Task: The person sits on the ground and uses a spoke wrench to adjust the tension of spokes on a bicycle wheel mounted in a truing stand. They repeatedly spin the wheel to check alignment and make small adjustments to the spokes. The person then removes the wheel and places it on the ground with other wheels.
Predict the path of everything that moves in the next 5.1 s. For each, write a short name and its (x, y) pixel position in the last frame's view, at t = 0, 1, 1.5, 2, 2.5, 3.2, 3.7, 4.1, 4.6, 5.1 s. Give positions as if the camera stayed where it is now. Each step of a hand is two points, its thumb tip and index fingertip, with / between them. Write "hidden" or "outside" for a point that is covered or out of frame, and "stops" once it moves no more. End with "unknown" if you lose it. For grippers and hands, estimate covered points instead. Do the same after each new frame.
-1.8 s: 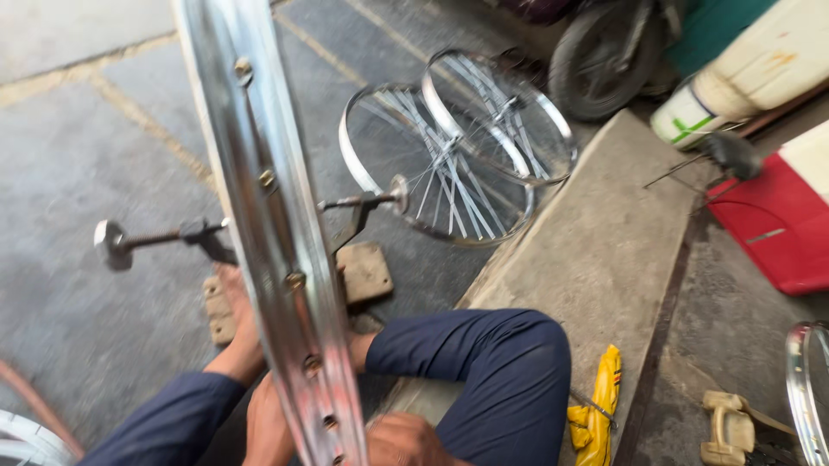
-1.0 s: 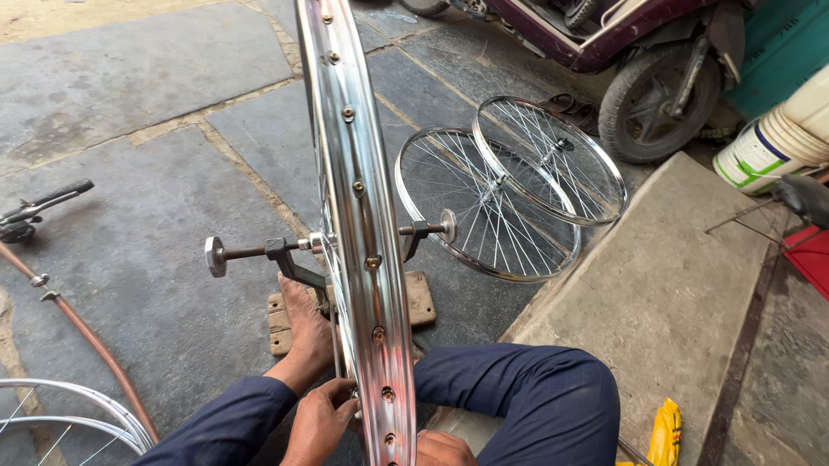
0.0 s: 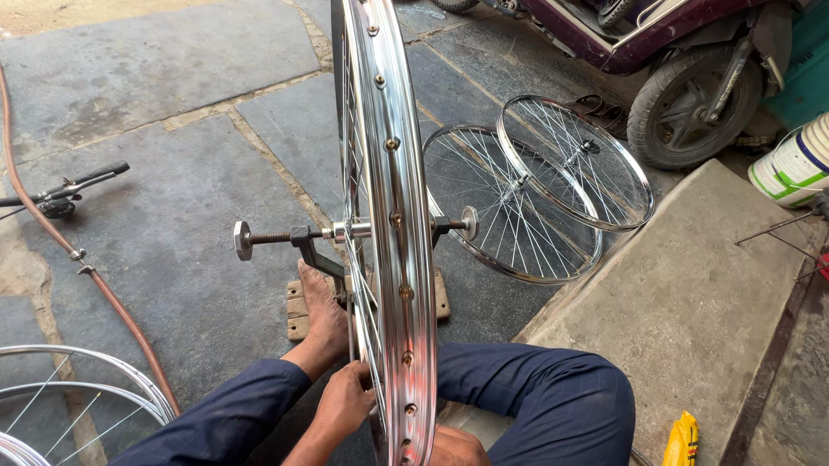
small round metal spoke wrench: hidden hidden (360, 402) (363, 401) (366, 400) (367, 400) (345, 392) hidden hidden hidden
left hand: (376, 392)/(375, 379) (373, 402)/(374, 383) (369, 419)/(377, 408) (375, 410)/(370, 401) (374, 407)/(386, 402) (379, 417)/(386, 402) (345, 386)/(355, 373) (315, 293)/(322, 273) (326, 233)/(326, 234) (328, 234)/(324, 235)
right hand: (418, 450)/(411, 445) (409, 458)/(405, 452) (402, 463)/(400, 457) outside/(400, 458) (408, 459)/(403, 448) (411, 460)/(404, 445) (437, 264)/(434, 242) (420, 227)/(420, 238) (412, 229)/(415, 231) (417, 221)/(419, 235)

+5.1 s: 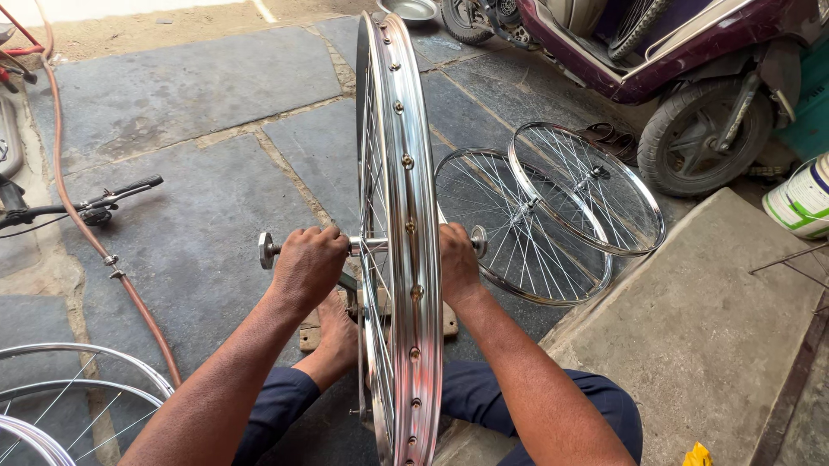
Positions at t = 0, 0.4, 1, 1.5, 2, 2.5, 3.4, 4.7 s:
chrome spoked bicycle wheel: (400, 245) (396, 243) (399, 244) (432, 269) stops
left hand: (337, 249)/(333, 251) (340, 248)/(339, 237) (335, 252)/(334, 252) (343, 255)/(346, 239) (326, 280)/(318, 277) (334, 281)/(325, 280) (356, 401)/(354, 418) (367, 392)/(361, 397)
right hand: (424, 239)/(425, 253) (444, 219)/(426, 218) (403, 220)/(404, 182) (415, 369)/(420, 356) (445, 411)/(446, 413) (441, 385)/(442, 392) (414, 387)/(421, 389) (411, 385)/(415, 383)

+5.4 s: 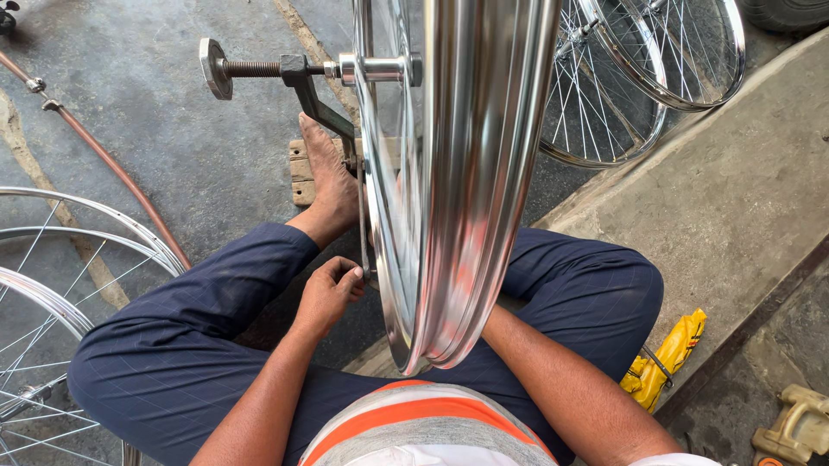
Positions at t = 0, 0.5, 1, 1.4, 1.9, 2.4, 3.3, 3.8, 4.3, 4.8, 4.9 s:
chrome spoked bicycle wheel: (443, 129) (443, 129) (443, 129) (443, 129) (438, 130) (438, 132) (444, 135) (448, 138) (446, 137) (463, 140) (463, 140)
left hand: (359, 270)/(362, 274) (360, 270)/(361, 274) (361, 269)/(359, 276) (360, 268)/(355, 269) (380, 316)/(374, 297) (387, 339)/(387, 320) (396, 361)/(392, 340) (401, 365)/(387, 341) (386, 348)/(383, 330) (385, 339)/(381, 322) (382, 340)/(380, 321)
right hand: (412, 250)/(415, 247) (408, 261)/(410, 256) (406, 266)/(408, 260) (405, 263)/(407, 255) (411, 252)/(412, 244) (410, 256)/(411, 247) (417, 259)/(416, 249) (421, 254)/(421, 242) (424, 251)/(423, 239) (396, 265)/(393, 251) (401, 267)/(400, 254)

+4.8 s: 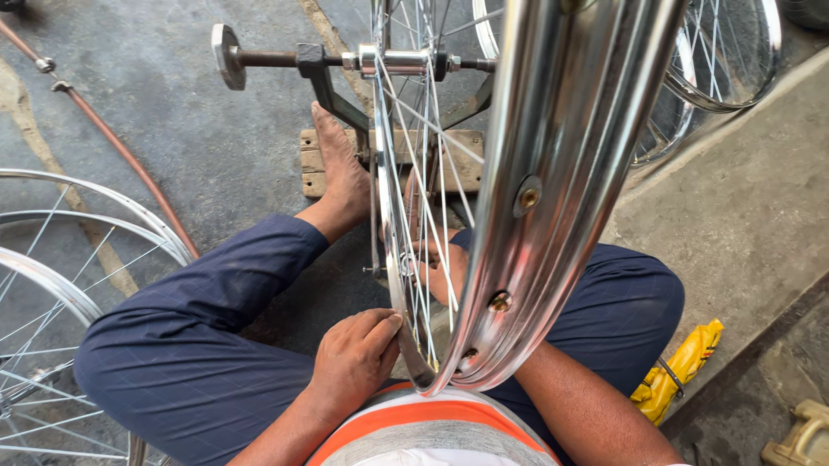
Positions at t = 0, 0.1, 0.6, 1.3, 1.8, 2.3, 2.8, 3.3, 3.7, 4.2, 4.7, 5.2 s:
small round metal spoke wrench: (407, 265) (405, 269) (408, 271) (407, 275) (405, 273) (406, 276) (405, 269) (405, 265) (415, 258) (409, 252) (410, 261) (416, 235)
left hand: (399, 338)/(395, 320) (396, 338)/(394, 320) (397, 335)/(396, 318) (398, 331)/(396, 316) (399, 332)/(398, 316) (397, 331)/(398, 313) (398, 330)/(399, 313) (402, 332)/(402, 318) (409, 349)/(405, 332) (411, 349)/(407, 333) (402, 339)/(403, 318) (402, 350)/(399, 332)
right hand: (410, 261)/(407, 247) (415, 264)/(413, 251) (442, 272)/(442, 259) (442, 265)/(441, 252) (448, 263)/(449, 250) (442, 262)/(443, 249) (442, 257)/(443, 243) (441, 240)/(443, 227) (406, 259)/(406, 245) (408, 259)/(406, 243) (428, 257)/(424, 243) (411, 234)/(415, 219)

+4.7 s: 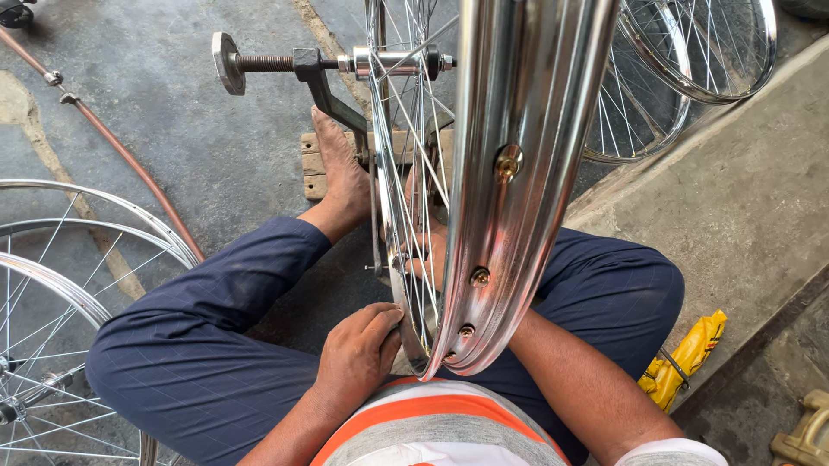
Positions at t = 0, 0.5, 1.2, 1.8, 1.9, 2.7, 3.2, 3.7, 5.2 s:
small round metal spoke wrench: (405, 259) (411, 233) (397, 253) (394, 250) (393, 248) (398, 251) (398, 251) (398, 249) (409, 249)
left hand: (397, 335)/(398, 314) (397, 346)/(394, 328) (402, 346)/(397, 329) (404, 348)/(399, 331) (405, 351)/(400, 334) (402, 344)/(398, 327) (405, 346)/(399, 328) (409, 352)/(403, 335) (405, 353)/(399, 338)
right hand: (423, 254)/(419, 241) (405, 232)/(408, 217) (391, 261)/(388, 247) (392, 256)/(389, 243) (402, 256)/(398, 245) (395, 258)/(400, 244) (404, 254)/(393, 246) (397, 250)/(389, 246) (406, 252)/(410, 242)

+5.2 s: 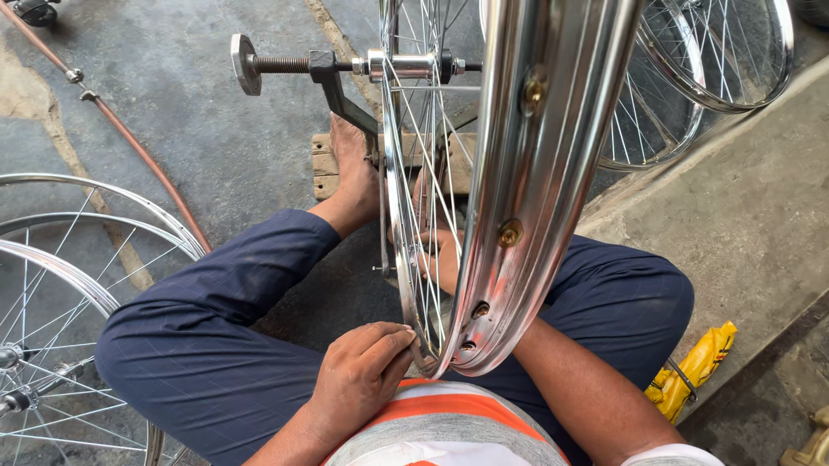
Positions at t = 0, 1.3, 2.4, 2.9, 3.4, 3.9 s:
left hand: (414, 354)/(409, 339) (434, 382)/(418, 347) (409, 347)/(405, 332) stops
right hand: (416, 255)/(420, 244) (404, 256)/(399, 252) (422, 272)/(424, 254) (411, 269)/(416, 248) (404, 263)/(406, 257) (413, 251)/(410, 236)

